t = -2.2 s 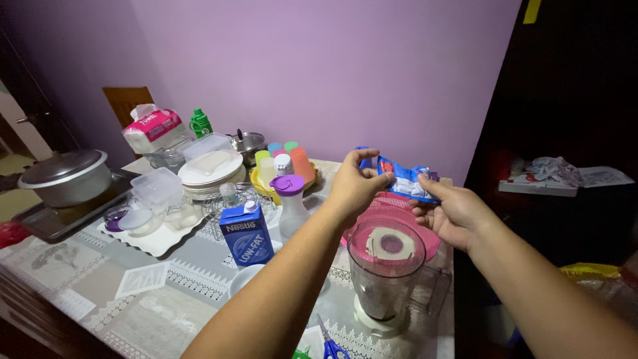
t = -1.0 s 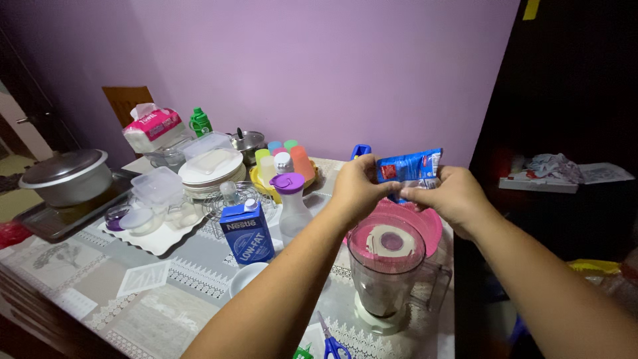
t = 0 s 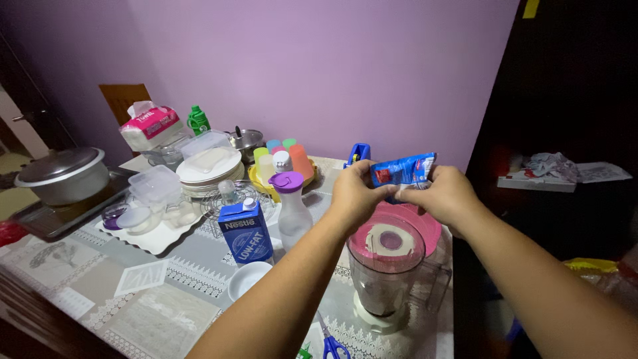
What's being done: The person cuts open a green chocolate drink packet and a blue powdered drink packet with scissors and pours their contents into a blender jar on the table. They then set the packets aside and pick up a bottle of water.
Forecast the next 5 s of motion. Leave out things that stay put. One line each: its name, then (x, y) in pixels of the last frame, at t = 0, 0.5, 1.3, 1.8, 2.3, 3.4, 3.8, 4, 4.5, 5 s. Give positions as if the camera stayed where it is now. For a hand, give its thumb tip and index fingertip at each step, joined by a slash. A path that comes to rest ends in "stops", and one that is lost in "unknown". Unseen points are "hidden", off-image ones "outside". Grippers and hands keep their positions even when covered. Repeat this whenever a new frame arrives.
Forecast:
left hand: (394, 189)/(386, 174) (393, 192)/(388, 174) (393, 181)/(391, 178) (395, 177)/(394, 178) (394, 183)/(391, 179) (393, 187)/(389, 178) (388, 184)/(383, 176) (390, 185)/(387, 178) (393, 181)/(388, 179) (395, 176)/(387, 176)
right hand: (399, 196)/(407, 190) (401, 190)/(408, 191) (400, 181)/(411, 198) (403, 189)/(412, 193) (403, 192)/(411, 191) (399, 204)/(410, 203) (400, 181)/(406, 196) stops

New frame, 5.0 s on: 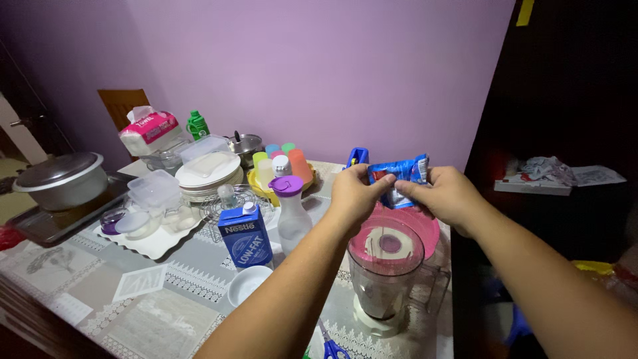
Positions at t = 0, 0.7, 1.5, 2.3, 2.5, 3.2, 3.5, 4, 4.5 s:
blue drink packet: (398, 179) (402, 175) (402, 179) (361, 201) (345, 214) (312, 257) (356, 256) (401, 247) (403, 244)
left hand: (391, 179)/(384, 179) (395, 186)/(388, 175) (382, 170)/(388, 156) (353, 178)/(345, 173) (343, 192)/(331, 187) (306, 236)/(303, 231) (350, 224)/(350, 230) (390, 220)/(387, 225) (392, 221)/(376, 222)
right hand: (399, 185)/(406, 196) (401, 187)/(404, 188) (411, 174)/(409, 183) (368, 193)/(364, 196) (357, 205)/(353, 210) (321, 246)/(322, 240) (360, 228)/(362, 234) (396, 221)/(402, 225) (397, 218)/(405, 220)

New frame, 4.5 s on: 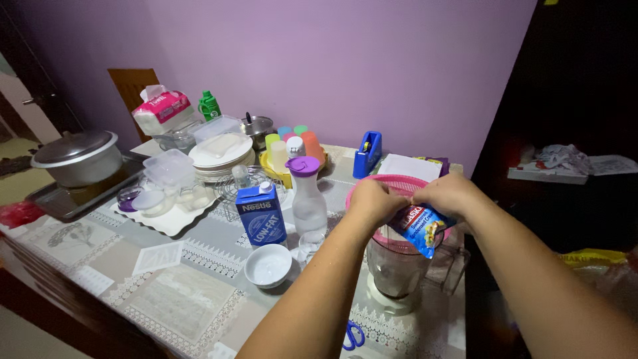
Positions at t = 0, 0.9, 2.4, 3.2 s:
blue drink packet: (420, 225) (353, 234) (311, 322) (317, 321)
left hand: (410, 202)/(393, 203) (342, 216)/(337, 215) (291, 322)/(302, 317) (297, 342)/(306, 328)
right hand: (414, 200)/(421, 202) (364, 222)/(366, 219) (317, 302)/(323, 290) (317, 304)/(319, 293)

